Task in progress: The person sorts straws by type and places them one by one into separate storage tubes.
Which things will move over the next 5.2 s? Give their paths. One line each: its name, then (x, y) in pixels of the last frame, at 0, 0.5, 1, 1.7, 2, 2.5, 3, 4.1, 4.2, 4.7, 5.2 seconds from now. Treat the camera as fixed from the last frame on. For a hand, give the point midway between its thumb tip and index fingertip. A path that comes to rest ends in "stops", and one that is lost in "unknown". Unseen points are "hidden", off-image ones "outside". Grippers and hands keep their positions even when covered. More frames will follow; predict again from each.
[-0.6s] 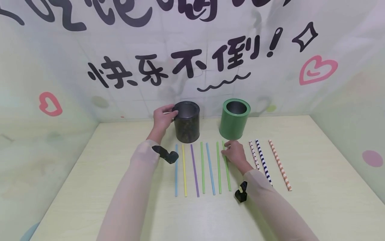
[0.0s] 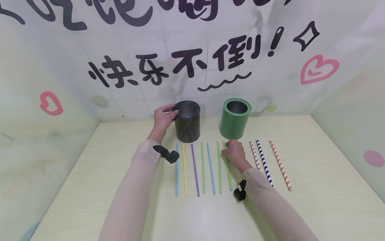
green plastic straw: (227, 165) (231, 157) (223, 134) (202, 94) (198, 78) (187, 89) (186, 99) (182, 105) (182, 105) (182, 105) (185, 105)
right hand: (219, 148) (220, 137) (212, 116) (195, 74) (192, 60) (182, 73) (180, 93) (178, 104) (177, 104) (178, 103) (185, 100)

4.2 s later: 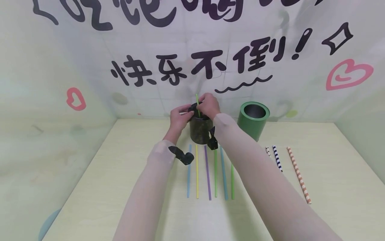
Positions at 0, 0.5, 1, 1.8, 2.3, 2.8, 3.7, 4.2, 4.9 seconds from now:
green plastic straw: (232, 176) (232, 176) (232, 176) (232, 176) (232, 176) (232, 176) (234, 173) (233, 172) (238, 167)
right hand: (194, 105) (194, 104) (202, 101) (218, 128) (224, 139) (226, 144) (225, 148) (226, 148) (222, 137)

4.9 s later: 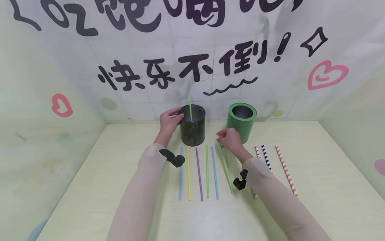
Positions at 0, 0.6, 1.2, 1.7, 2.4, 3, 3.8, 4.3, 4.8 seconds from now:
green plastic straw: (226, 166) (212, 136) (202, 102) (195, 87) (195, 103) (194, 108) stops
right hand: (212, 138) (199, 110) (192, 75) (188, 62) (188, 87) (187, 97) (185, 99) (188, 99) (190, 101)

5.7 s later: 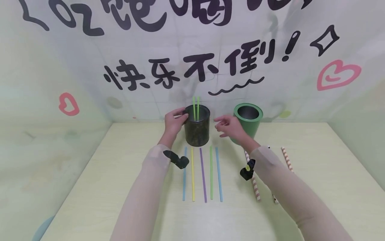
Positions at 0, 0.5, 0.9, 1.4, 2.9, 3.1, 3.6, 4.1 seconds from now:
blue plastic straw: (219, 174) (219, 174) (219, 174) (219, 173) (223, 166) (222, 160) (219, 143) (213, 122)
right hand: (210, 125) (213, 143) (211, 147) (210, 149) (213, 139) (211, 134) (208, 116) (204, 93)

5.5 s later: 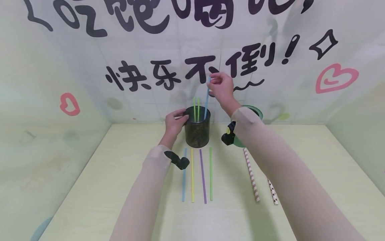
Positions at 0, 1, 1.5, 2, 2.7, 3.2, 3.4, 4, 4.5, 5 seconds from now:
blue plastic straw: (207, 100) (202, 110) stops
right hand: (203, 80) (197, 101) (197, 101) (196, 101) (200, 102) (205, 114) (207, 122) (208, 141) (206, 146) (205, 149)

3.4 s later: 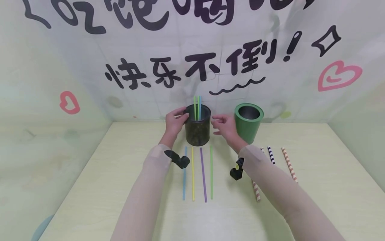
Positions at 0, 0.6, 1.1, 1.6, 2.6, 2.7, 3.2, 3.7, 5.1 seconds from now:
green plastic straw: (212, 173) (212, 173) (212, 173) (212, 172) (212, 172) (212, 172) (215, 172) (220, 166) (215, 101)
right hand: (207, 120) (208, 139) (207, 145) (206, 148) (206, 148) (206, 149) (208, 147) (211, 138) (207, 76)

